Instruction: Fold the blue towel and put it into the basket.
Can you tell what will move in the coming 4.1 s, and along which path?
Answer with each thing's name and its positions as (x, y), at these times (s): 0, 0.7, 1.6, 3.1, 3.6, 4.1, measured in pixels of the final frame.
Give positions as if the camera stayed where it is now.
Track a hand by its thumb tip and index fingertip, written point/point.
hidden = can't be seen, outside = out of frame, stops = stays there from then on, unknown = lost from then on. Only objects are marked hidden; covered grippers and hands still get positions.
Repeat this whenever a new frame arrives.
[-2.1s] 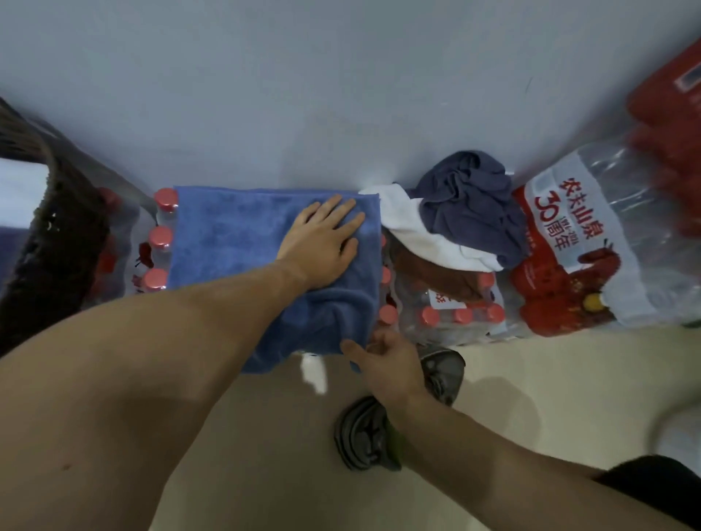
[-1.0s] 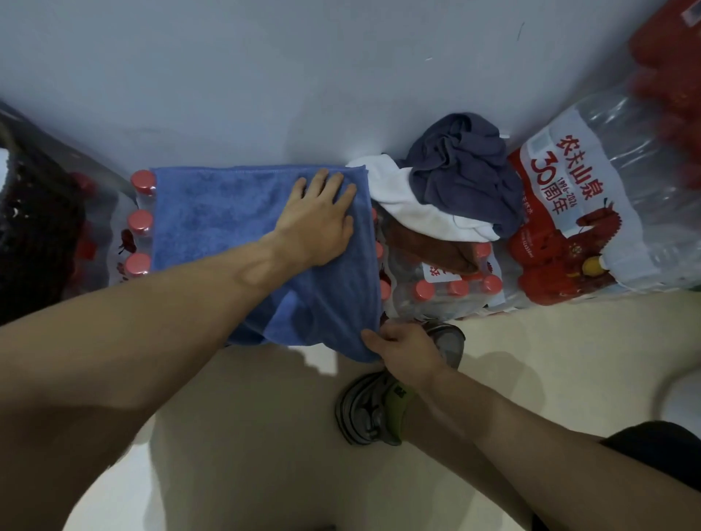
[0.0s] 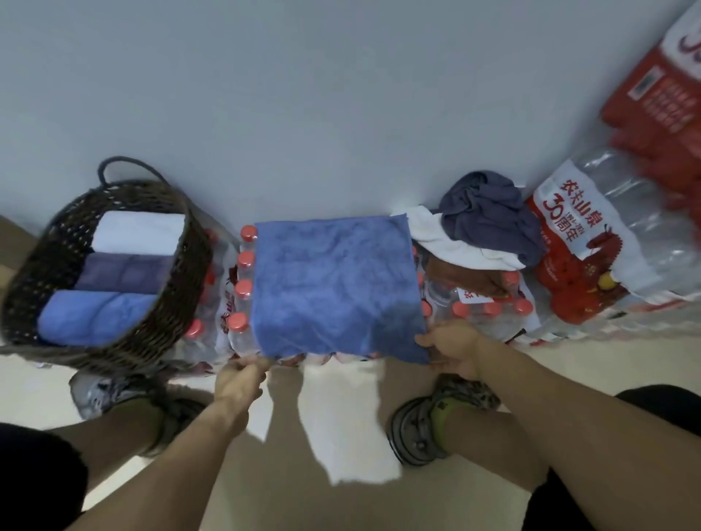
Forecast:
left hand: (275, 360)/(269, 365) (265, 362)/(253, 361) (243, 344)/(248, 340) (279, 239)/(271, 237) (273, 223)/(264, 227) (269, 220)/(272, 223)
right hand: (412, 337)/(410, 336) (416, 343)/(417, 345) (434, 340)/(436, 354) (375, 235)/(369, 228) (378, 221)/(389, 225) (384, 248)/(389, 241)

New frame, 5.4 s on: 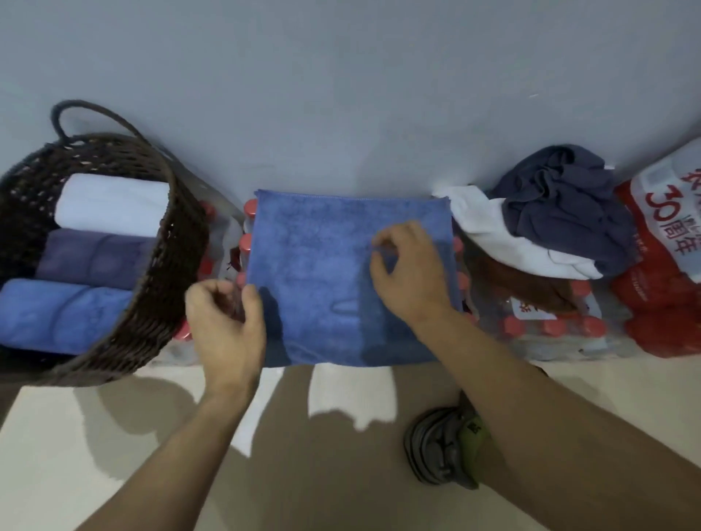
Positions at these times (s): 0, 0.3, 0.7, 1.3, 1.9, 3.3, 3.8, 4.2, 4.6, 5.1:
blue towel: (350, 279) (350, 279) (351, 291) (351, 279) (344, 279) (342, 291) (341, 291) (339, 299) (349, 302) (356, 302)
left hand: (247, 285)/(232, 292) (268, 377)/(259, 367) (255, 381)/(259, 376) (256, 336)/(240, 317) (240, 295)/(233, 327) (225, 256)/(230, 285) (229, 265)/(216, 283) (230, 300)/(227, 297) (294, 286)/(284, 251) (305, 285)/(282, 244)
right hand: (378, 254)/(377, 248) (312, 352)/(303, 348) (289, 416)/(295, 368) (295, 344)/(296, 343) (327, 359)/(336, 350) (438, 264)/(437, 285) (439, 262)/(445, 278) (440, 290)/(448, 294) (410, 290)/(410, 268) (424, 275)/(455, 251)

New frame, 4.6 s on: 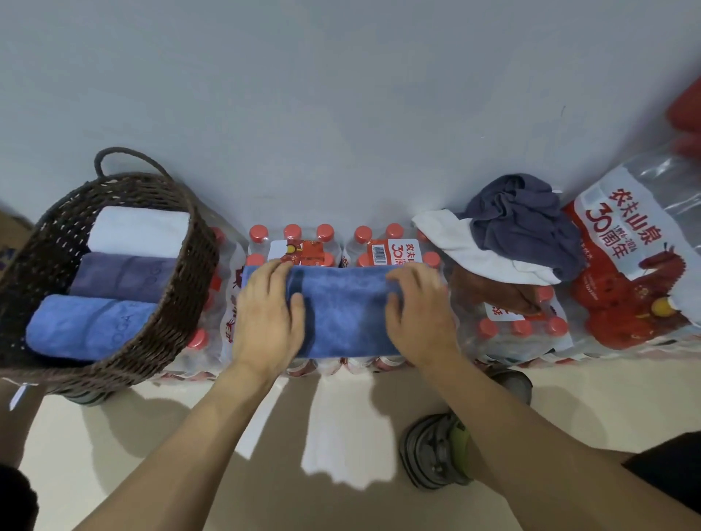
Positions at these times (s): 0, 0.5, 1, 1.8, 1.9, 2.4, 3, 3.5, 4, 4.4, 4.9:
blue towel: (343, 311) (349, 311) (334, 312) (381, 304) (377, 300) (330, 303) (325, 300) (331, 293) (376, 330) (399, 307) (396, 302)
left hand: (295, 293)/(286, 264) (304, 295)/(283, 261) (349, 314)/(343, 280) (366, 309)/(355, 276) (361, 298)/(359, 279) (314, 290)/(313, 295) (300, 309)/(271, 324) (313, 308)/(310, 287) (341, 280)/(344, 270) (384, 337)/(382, 314) (363, 342)/(371, 314)
right hand: (394, 295)/(393, 276) (407, 284)/(432, 263) (399, 299)/(426, 295) (457, 275)/(465, 278) (445, 262)/(450, 263) (312, 296)/(318, 272) (307, 316)/(311, 288) (336, 292)/(310, 226) (404, 309)/(402, 302) (423, 286)/(427, 270) (415, 371)/(404, 311)

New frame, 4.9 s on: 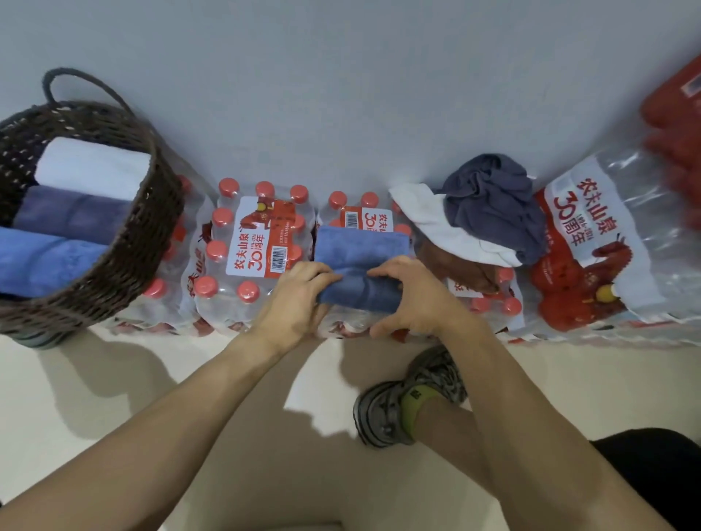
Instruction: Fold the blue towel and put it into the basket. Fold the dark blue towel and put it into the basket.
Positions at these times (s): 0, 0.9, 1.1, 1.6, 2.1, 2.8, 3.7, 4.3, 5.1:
blue towel: (361, 268) (356, 277) (366, 287) (364, 295) (313, 258) (74, 237) (83, 265) (83, 266) hidden
left hand: (326, 305)/(336, 278) (323, 254)/(319, 251) (343, 262)/(343, 256) (356, 282)/(339, 289) (306, 233)/(314, 215) outside outside/(17, 225) outside (482, 231)/(481, 184)
right hand: (372, 336)/(369, 278) (385, 256)/(396, 260) (394, 252)/(399, 260) (399, 259)/(406, 272) (277, 261)/(287, 224) (16, 212)/(36, 219) (33, 287)/(33, 239) (22, 251)/(35, 208) (499, 227)/(519, 190)

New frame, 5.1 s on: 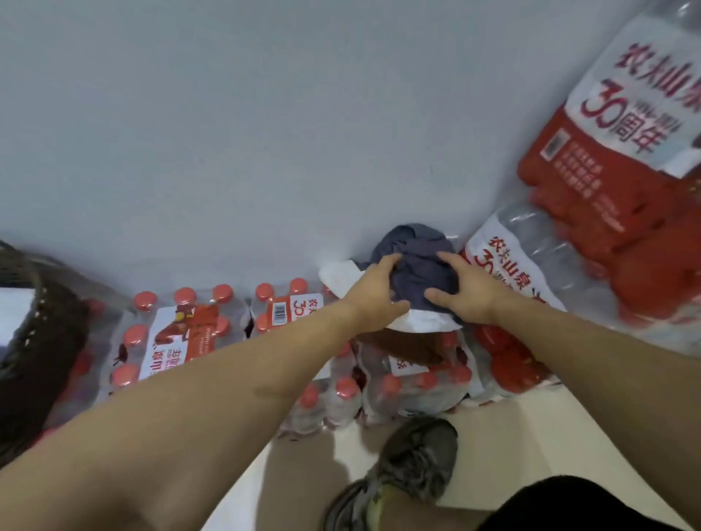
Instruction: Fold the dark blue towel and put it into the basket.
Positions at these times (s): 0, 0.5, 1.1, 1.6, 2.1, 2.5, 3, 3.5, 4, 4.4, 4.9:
dark blue towel: (416, 266) (409, 266) (231, 275) (155, 320) (148, 358) (187, 315) (195, 331) (193, 340) (191, 378) (146, 372) (195, 340)
left hand: (408, 304)/(400, 256) (408, 265)/(398, 269) (141, 230)/(139, 199) outside outside outside (33, 353)/(86, 296) outside (56, 353)/(46, 312) (58, 307)/(50, 322) (62, 380)/(97, 383)
right hand: (425, 297)/(439, 255) (407, 275)/(417, 282) (169, 273)/(179, 249) (52, 298)/(88, 291) outside (110, 246)/(96, 257) (18, 265)/(33, 287) (285, 370)/(283, 309) (171, 330)/(190, 341) (74, 356)/(103, 327) (176, 233)/(165, 258)

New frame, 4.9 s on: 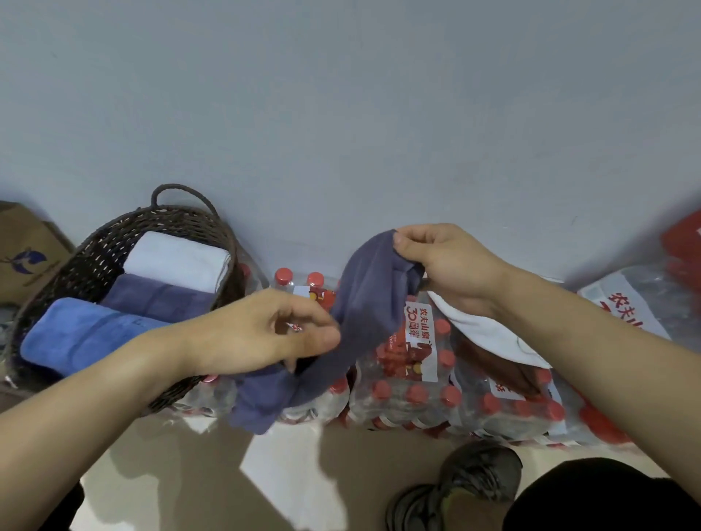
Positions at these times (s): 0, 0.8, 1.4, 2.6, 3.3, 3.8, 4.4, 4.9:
dark blue towel: (345, 323) (308, 335) (322, 339) (375, 391) (353, 358) (352, 354) (352, 366) (352, 364)
left hand: (344, 337)/(341, 344) (322, 265)/(315, 268) (330, 279)/(342, 254) (308, 363)/(286, 372) (284, 257)/(281, 262) (296, 254)/(282, 256) (270, 422)/(261, 446) (272, 422)/(262, 436)
right hand: (392, 237)/(378, 255) (337, 274)/(325, 281) (342, 264)/(327, 255) (471, 379)/(451, 374) (434, 288)/(436, 293) (429, 282)/(445, 288) (437, 401)/(448, 409) (398, 425)/(406, 426)

